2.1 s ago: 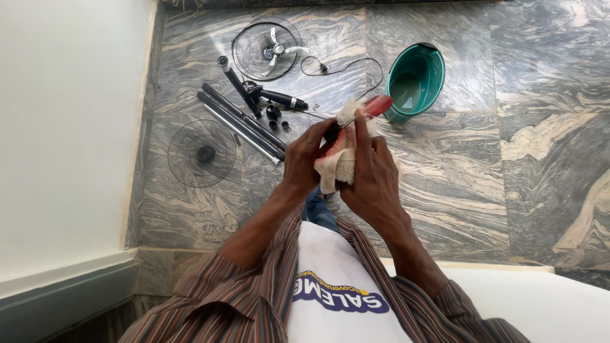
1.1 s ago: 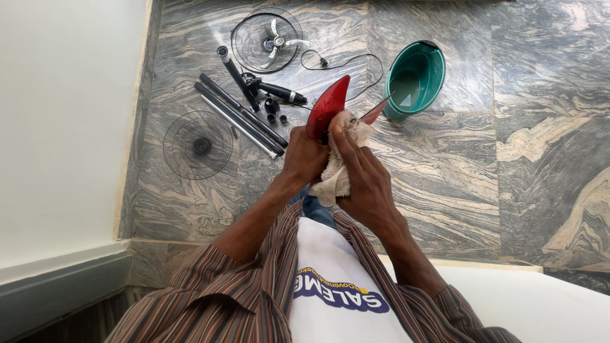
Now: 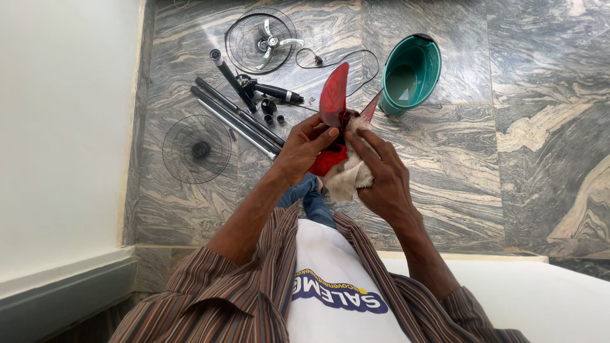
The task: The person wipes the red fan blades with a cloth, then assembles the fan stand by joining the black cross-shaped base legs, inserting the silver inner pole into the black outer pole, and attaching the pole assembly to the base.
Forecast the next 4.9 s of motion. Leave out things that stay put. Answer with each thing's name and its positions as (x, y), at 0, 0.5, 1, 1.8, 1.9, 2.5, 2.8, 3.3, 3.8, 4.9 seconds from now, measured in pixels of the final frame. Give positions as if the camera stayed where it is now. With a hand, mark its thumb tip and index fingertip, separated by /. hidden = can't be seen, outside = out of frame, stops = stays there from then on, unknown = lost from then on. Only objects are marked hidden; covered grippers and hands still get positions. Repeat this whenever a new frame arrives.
red fan blade: (340, 126) (338, 132) (338, 128) (331, 125) (325, 120) (325, 120) (331, 122) (334, 117) (326, 110) (327, 115)
white cloth: (349, 168) (352, 167) (350, 165) (352, 172) (358, 174) (361, 173) (341, 166) (346, 172) (351, 209) (364, 173)
left hand: (335, 132)/(342, 119) (334, 136)/(341, 124) (333, 138)/(331, 113) (325, 127)/(325, 106) (321, 121)/(320, 102) (318, 122)/(321, 109) (325, 123)/(332, 113) (329, 130)/(330, 107) (317, 117)/(315, 97) (312, 122)/(330, 107)
right hand: (350, 178)/(352, 133) (354, 173)/(349, 130) (362, 167)/(351, 134) (349, 178)/(345, 149) (355, 181)/(354, 151) (354, 182)/(357, 152) (342, 183)/(334, 145) (349, 181)/(341, 143) (349, 215)/(333, 189) (352, 179)/(357, 143)

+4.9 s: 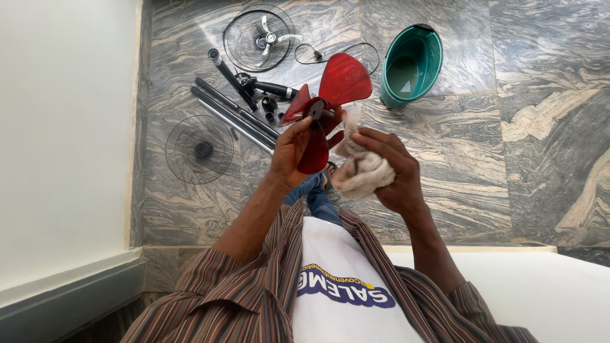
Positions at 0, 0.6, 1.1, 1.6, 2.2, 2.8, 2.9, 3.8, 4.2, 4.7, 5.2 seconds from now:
red fan blade: (322, 111) (329, 113) (330, 136) (329, 138) (320, 130) (332, 137) (330, 130) (262, 93) (279, 71) (314, 62) (327, 73)
white cloth: (361, 168) (350, 173) (348, 159) (343, 162) (369, 163) (352, 158) (348, 154) (368, 81) (432, 56) (396, 72) (383, 78)
left hand: (307, 118)/(324, 102) (311, 119)/(326, 104) (323, 131)/(337, 133) (320, 129)/(333, 134) (309, 120)/(321, 115) (317, 122)/(343, 121) (314, 118)/(337, 116) (249, 84)/(259, 79) (265, 64)/(278, 62) (297, 54)/(313, 56) (311, 65)/(326, 71)
right hand: (350, 174)/(354, 138) (340, 174)/(338, 146) (336, 172)/(338, 136) (335, 169)/(343, 110) (354, 167)/(378, 134) (351, 151)/(361, 124) (357, 145)/(364, 122) (370, 95)/(380, 76) (441, 56)/(435, 60) (399, 76)/(408, 78) (386, 81)/(392, 82)

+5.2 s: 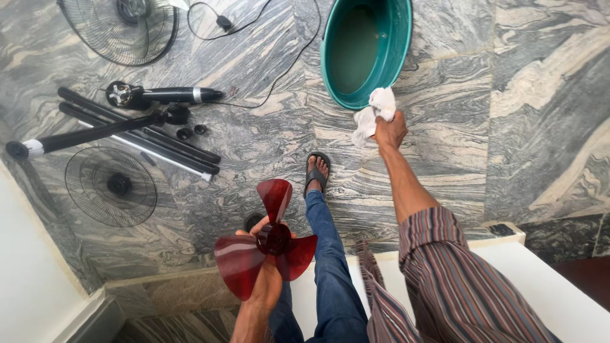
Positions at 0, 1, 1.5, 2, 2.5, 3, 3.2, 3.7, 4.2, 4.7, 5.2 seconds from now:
red fan blade: (273, 238) (273, 236) (267, 242) (216, 219) (136, 261) (133, 272) (119, 270) (150, 213) (198, 159) (145, 147) (139, 141)
white cloth: (374, 114) (373, 96) (362, 86) (319, 139) stops
left hand: (239, 233)/(271, 219) (250, 229)/(270, 217) (253, 232)/(262, 221) (184, 232)/(203, 210) (100, 285)/(120, 252) (104, 285)/(111, 265) (89, 289)/(99, 263) (123, 249)/(131, 220) (199, 175)/(192, 165) (152, 168)/(147, 159) (141, 173)/(138, 166)
right hand: (377, 116)/(388, 112) (385, 115)/(391, 111) (360, 111)/(372, 93) (317, 278)/(316, 276) (298, 313)/(302, 305) outside outside (172, 197)/(176, 184) (202, 150)/(204, 138) (133, 130)/(133, 124) (141, 123)/(141, 118)

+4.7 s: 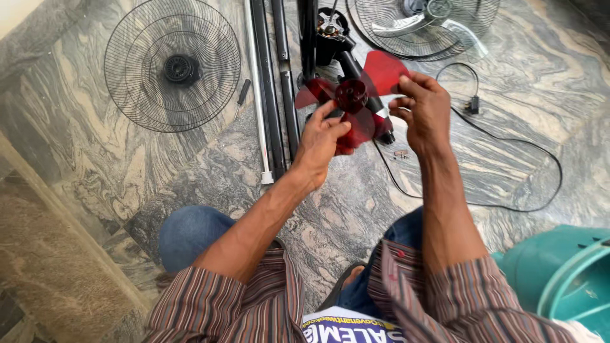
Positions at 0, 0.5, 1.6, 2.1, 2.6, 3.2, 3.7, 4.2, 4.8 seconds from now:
red fan blade: (351, 95) (362, 83) (419, 42) (470, 14) (442, 24) stops
black base leg with notch: (285, 66) (285, 66) (285, 66) (285, 66) (285, 66) (285, 66) (285, 66) (313, 62) (311, 58)
left hand: (346, 125)/(333, 104) (325, 110)/(319, 94) (335, 60)/(337, 45) (343, 13)/outside (310, 5)/outside outside (230, 47)/(231, 38) (320, 152)/(313, 147) (331, 158)/(310, 153)
right hand: (402, 80)/(403, 76) (422, 91)/(424, 86) (459, 87)/(465, 86) (471, 33)/(467, 33) (431, 32)/(441, 23) (432, 60)/(436, 50) (376, 138)/(379, 127) (383, 139)/(383, 127) (377, 139)/(379, 126)

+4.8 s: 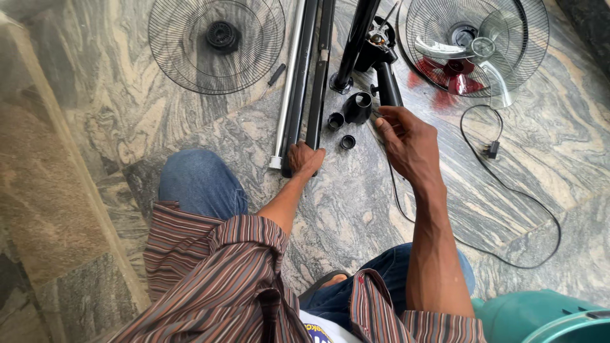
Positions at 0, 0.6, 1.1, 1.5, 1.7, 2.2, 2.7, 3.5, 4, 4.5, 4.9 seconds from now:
black base leg with notch: (324, 55) (275, 21) (404, 56) (473, 154) (465, 157) (459, 154) (440, 208) (436, 207) (433, 185) stops
black base leg: (302, 59) (302, 59) (302, 59) (302, 59) (302, 59) (302, 59) (302, 59) (302, 59) (302, 59) (288, 38) (291, 55)
black power cord with plug: (559, 234) (559, 234) (559, 234) (559, 234) (532, 222) (518, 167) (477, 161) stops
left hand: (322, 151)/(302, 143) (297, 106)/(281, 95) (349, 136)/(341, 110) (365, 207)/(363, 189) (361, 211)/(359, 193) (360, 209)/(358, 192) (342, 233)/(347, 216) (344, 233)/(351, 213) (335, 187)/(331, 174) (284, 126)/(267, 109) (305, 129)/(293, 120)
right hand: (376, 120)/(381, 111) (382, 114)/(384, 104) (510, 91)/(490, 69) (459, 206)/(454, 206) (435, 215)/(438, 221) (428, 161)/(436, 149) (439, 204)/(456, 213) (440, 206)/(451, 209) (425, 200)/(445, 204) (374, 220)/(384, 215) (394, 194)/(403, 188)

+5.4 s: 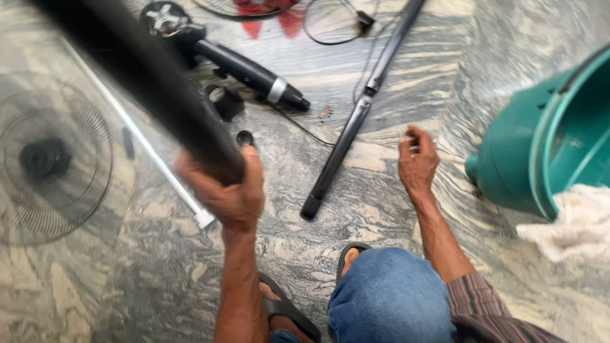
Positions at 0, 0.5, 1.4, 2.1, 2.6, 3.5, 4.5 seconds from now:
black base leg with notch: (369, 93) (369, 93) (357, 100) (396, 142) (362, 133) (411, 152) (398, 164)
black base leg: (124, 62) (435, 92) (442, 128) (426, 172) (405, 185) (431, 204) (411, 168)
green plastic bucket: (551, 138) (598, 151) (593, 242) stops
left hand: (247, 151)/(199, 140) (369, 204)/(361, 179) (329, 199)/(311, 174) (306, 191)/(309, 167) (261, 159)/(267, 141) (332, 166)/(351, 148) (318, 173)/(330, 153)
right hand: (404, 139)/(410, 128) (502, 179)/(539, 158) (396, 178)/(420, 162) (401, 232)/(423, 209) (386, 245)/(408, 224) (404, 256)/(427, 240) (395, 212)/(412, 194)

